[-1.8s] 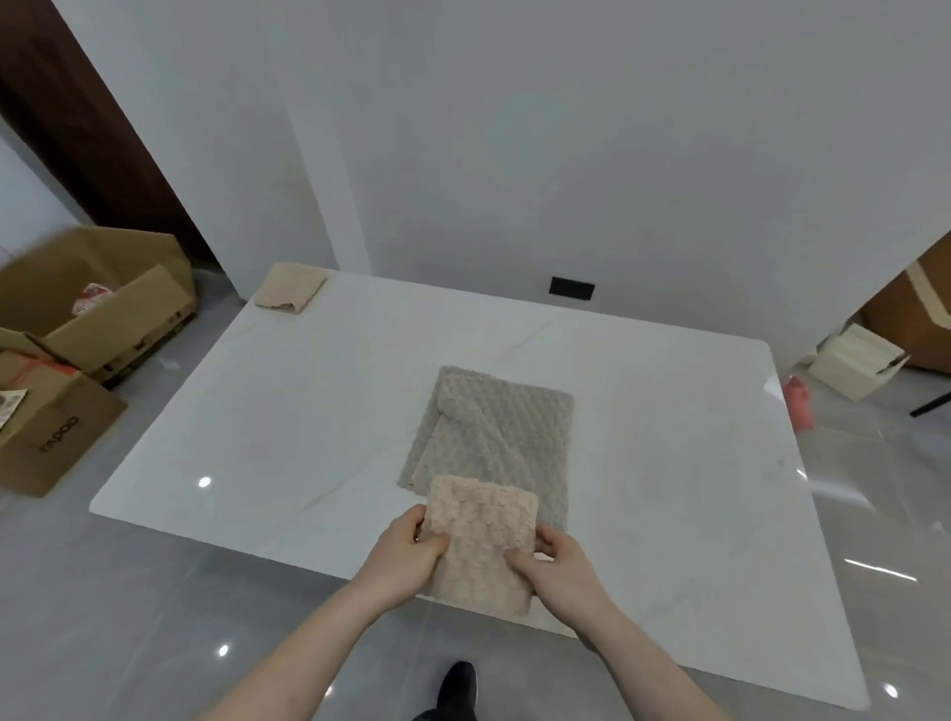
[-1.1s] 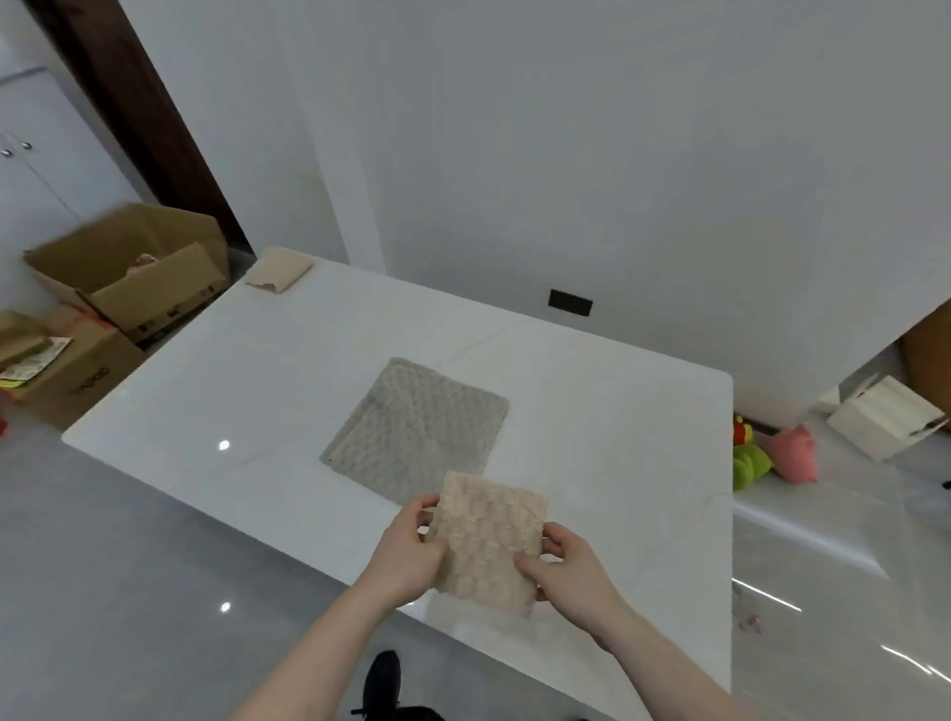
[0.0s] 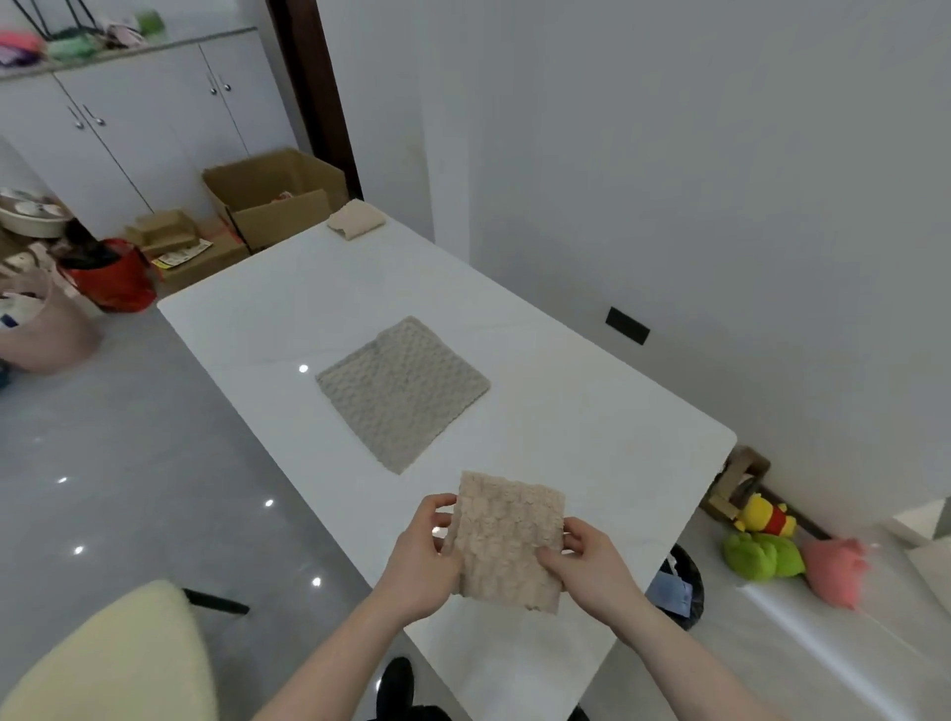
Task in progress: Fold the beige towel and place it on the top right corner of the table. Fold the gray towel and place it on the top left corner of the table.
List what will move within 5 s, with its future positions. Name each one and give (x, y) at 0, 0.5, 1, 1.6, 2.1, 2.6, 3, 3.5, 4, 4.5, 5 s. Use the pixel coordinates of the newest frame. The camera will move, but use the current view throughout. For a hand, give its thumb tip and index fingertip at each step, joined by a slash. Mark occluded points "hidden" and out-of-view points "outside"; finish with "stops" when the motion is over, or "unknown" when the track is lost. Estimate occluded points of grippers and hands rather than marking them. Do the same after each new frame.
folded beige towel: (508, 540) (541, 547) (608, 518) (677, 465) (694, 422) stops
left hand: (467, 534)/(461, 497) (499, 590)/(513, 536) (574, 547)/(577, 503) (664, 478)/(654, 458) (666, 424)/(668, 405) (641, 453)/(638, 436) (629, 472)/(629, 456) (624, 489)/(625, 465) (534, 541)/(537, 503) (385, 609)/(393, 561) (322, 555)/(340, 514)
right hand: (542, 553)/(534, 535) (575, 553)/(566, 532) (640, 524)/(639, 502) (694, 469)/(695, 462) (697, 442)/(708, 444) (712, 440)/(740, 415) (689, 461)/(682, 426) (701, 488)/(682, 448) (602, 499)/(589, 448) (502, 575)/(499, 509) (418, 525)/(429, 471)

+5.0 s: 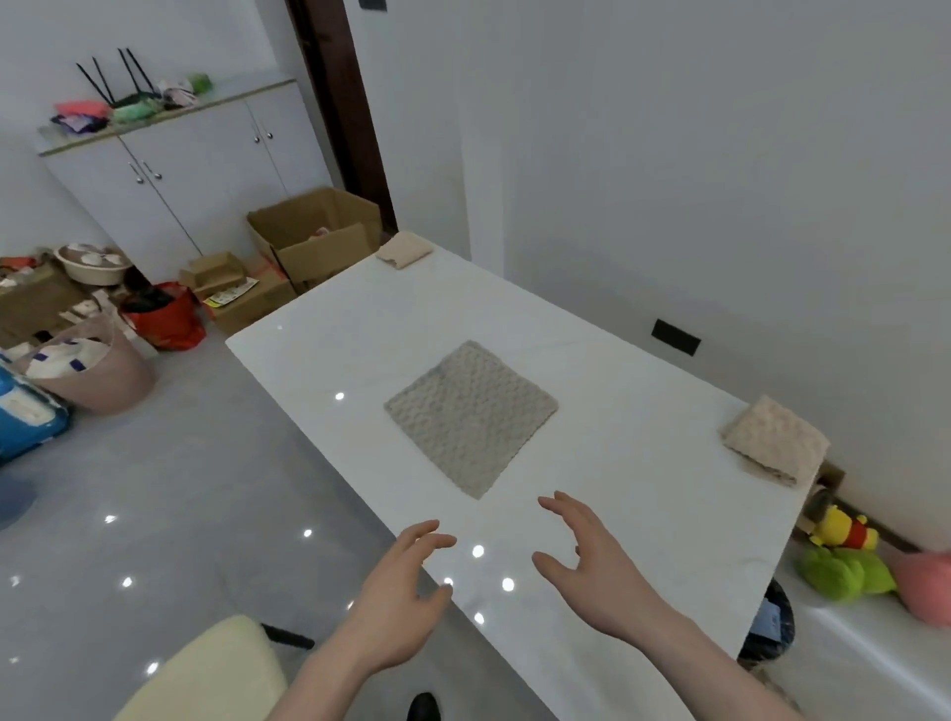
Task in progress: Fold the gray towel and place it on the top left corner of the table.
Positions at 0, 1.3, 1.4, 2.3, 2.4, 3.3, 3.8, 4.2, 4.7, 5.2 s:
gray textured towel: (473, 413) (473, 413) (473, 413) (468, 413) (468, 412) (465, 413) (465, 413) (465, 408) (413, 404) (374, 453)
left hand: (444, 586)/(457, 543) (340, 408)/(362, 393) (348, 408)/(373, 396) (404, 422)/(421, 411) (403, 421)/(420, 412) (389, 411)/(400, 410) (393, 412)/(399, 409) (392, 404)/(396, 409) (312, 347)/(320, 351) (265, 367)/(267, 376)
right hand: (540, 553)/(540, 497) (417, 443)/(433, 417) (417, 447)/(434, 423) (432, 464)/(458, 444) (432, 462)/(460, 444) (445, 477)/(450, 463) (464, 479)/(456, 468) (473, 474)/(462, 467) (408, 434)/(402, 432) (353, 453)/(356, 451)

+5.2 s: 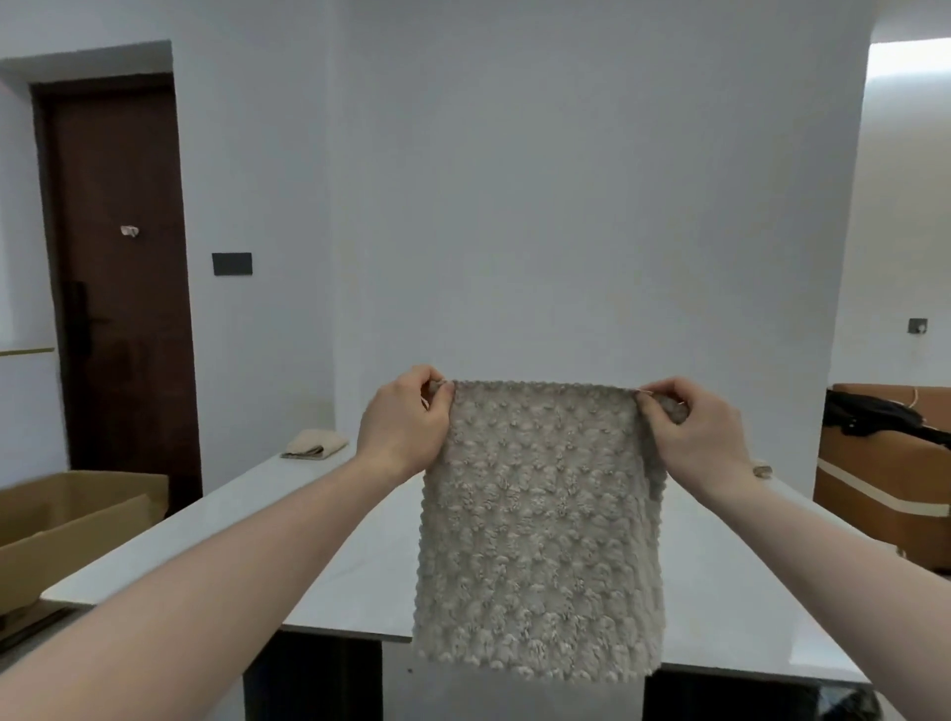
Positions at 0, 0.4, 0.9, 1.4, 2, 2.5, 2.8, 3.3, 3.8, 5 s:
gray textured towel: (542, 528) (558, 565) (556, 558) (556, 567) (560, 584) (566, 588) (572, 590) (557, 595) (565, 594) (566, 588)
left hand: (448, 381)/(443, 399) (469, 441)/(463, 456) (481, 465)/(481, 469) (478, 501)/(479, 495) (480, 590)/(483, 578) (521, 569)/(525, 563) (578, 584)/(562, 542) (534, 578)/(509, 536) (577, 594)/(559, 549) (477, 572)/(472, 536)
right hand: (642, 395)/(639, 398) (622, 454)/(624, 459) (611, 471)/(610, 473) (622, 502)/(616, 506) (646, 598)/(643, 600) (623, 576)/(616, 574) (590, 573)/(602, 533) (590, 578)/(608, 541) (590, 580)/(607, 541) (614, 532)/(627, 541)

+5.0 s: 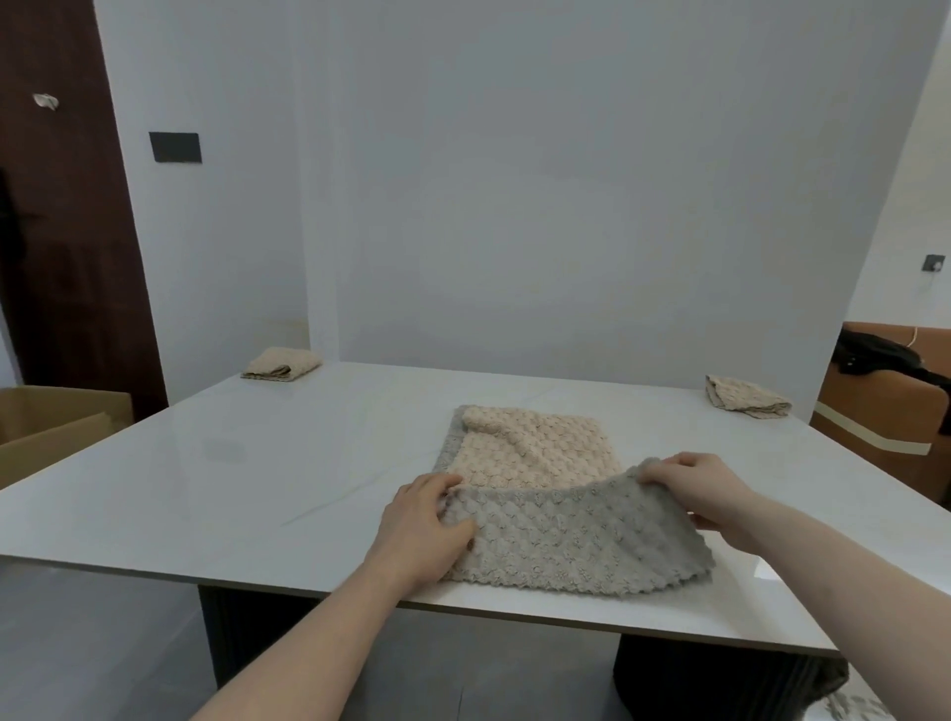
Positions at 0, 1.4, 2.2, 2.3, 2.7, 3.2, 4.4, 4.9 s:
gray textured towel: (572, 537) (498, 530) (503, 532) (503, 532) (497, 530) (505, 529) (501, 388) (323, 353)
left hand: (468, 520)/(462, 475) (462, 505)/(465, 479) (480, 524)/(476, 477) (476, 521)/(471, 476) (447, 504)/(447, 469) (476, 521)/(463, 485) (474, 387)/(421, 381) (254, 351)/(248, 330)
right hand: (637, 477)/(650, 487) (532, 527)/(522, 507) (528, 535)/(533, 489) (529, 536)/(535, 489) (544, 520)/(542, 499) (538, 527)/(553, 486) (552, 382)/(543, 392) (371, 356)/(372, 366)

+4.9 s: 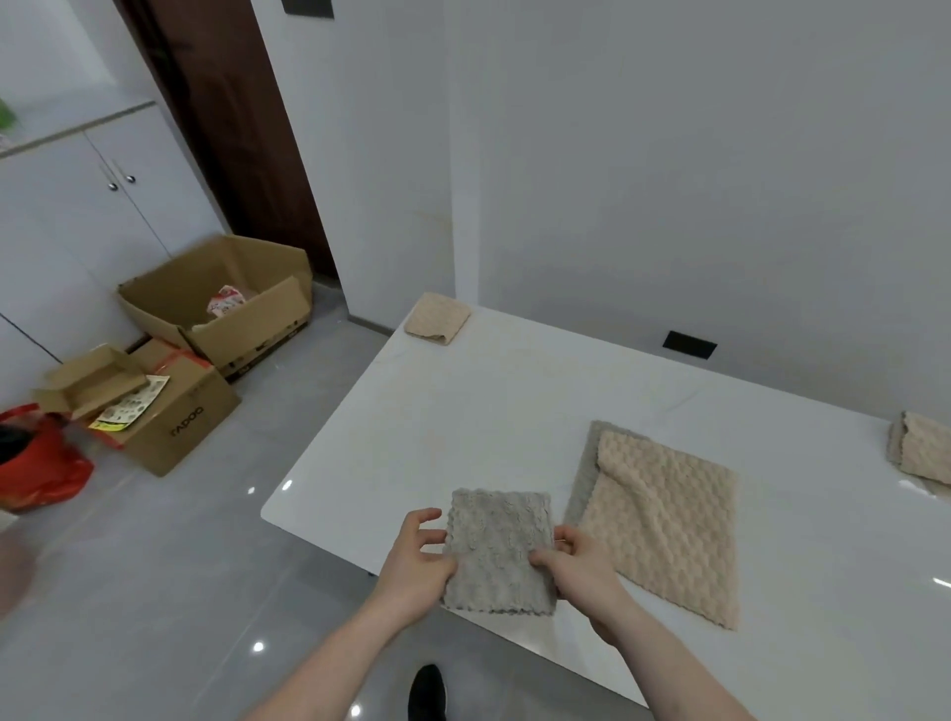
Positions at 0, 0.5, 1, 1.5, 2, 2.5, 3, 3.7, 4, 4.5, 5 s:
gray textured towel: (499, 551) (415, 522) (288, 483) (283, 430) (303, 375) (317, 357) (356, 353) (405, 374) stops
left hand: (453, 558)/(444, 513) (358, 544)/(370, 527) (221, 494)/(240, 468) (219, 418)/(238, 400) (247, 359)/(269, 347) (274, 332)/(295, 328) (317, 326)/(339, 325) (370, 351)/(389, 357) (367, 355)/(384, 360) (356, 358)/(379, 359) (285, 359)/(309, 352)
right hand: (535, 562)/(534, 554) (442, 523)/(443, 516) (301, 483)/(312, 479) (291, 430)/(304, 433) (308, 371)/(316, 375) (313, 349)/(319, 351) (356, 345)/(362, 347) (412, 365)/(419, 368) (416, 364)/(425, 364) (390, 369)/(409, 355) (333, 392)/(357, 374)

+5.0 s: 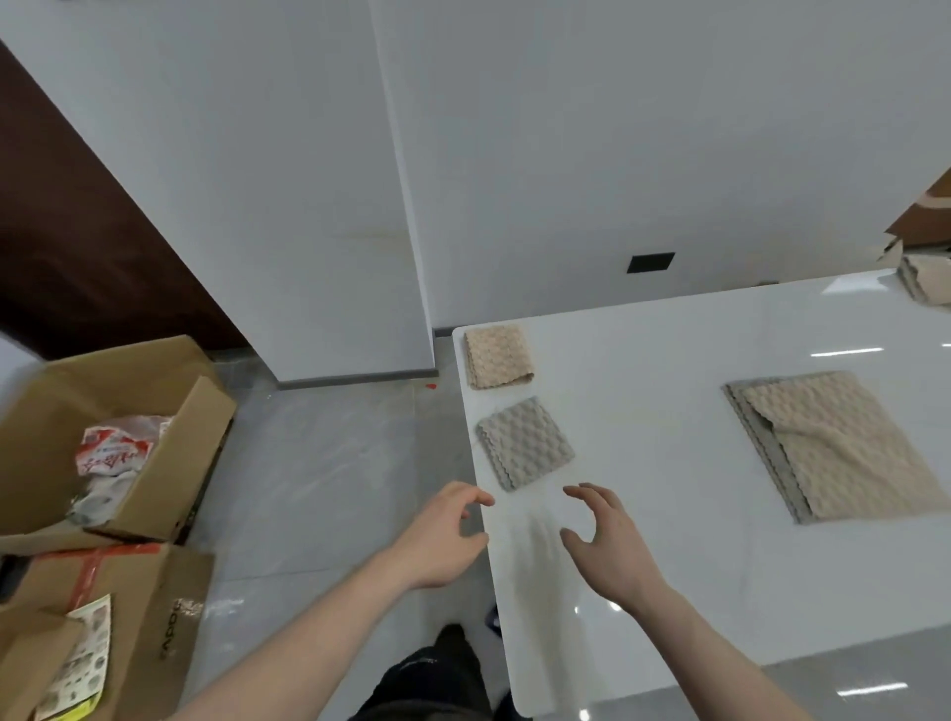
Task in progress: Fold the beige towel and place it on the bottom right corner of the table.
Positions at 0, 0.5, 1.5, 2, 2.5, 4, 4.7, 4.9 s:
left hand: (484, 529)/(495, 498) (523, 559)/(534, 520) (780, 609)/(769, 561) (889, 563)/(866, 524) (913, 533)/(882, 504) (847, 527)/(838, 522) (862, 534)/(856, 524) (859, 529)/(849, 524)
right hand: (568, 531)/(567, 488) (599, 564)/(592, 517) (894, 600)/(873, 556) outside/(946, 517) outside/(948, 491) (916, 507)/(898, 507) (916, 522)/(912, 506) (911, 510)/(911, 513)

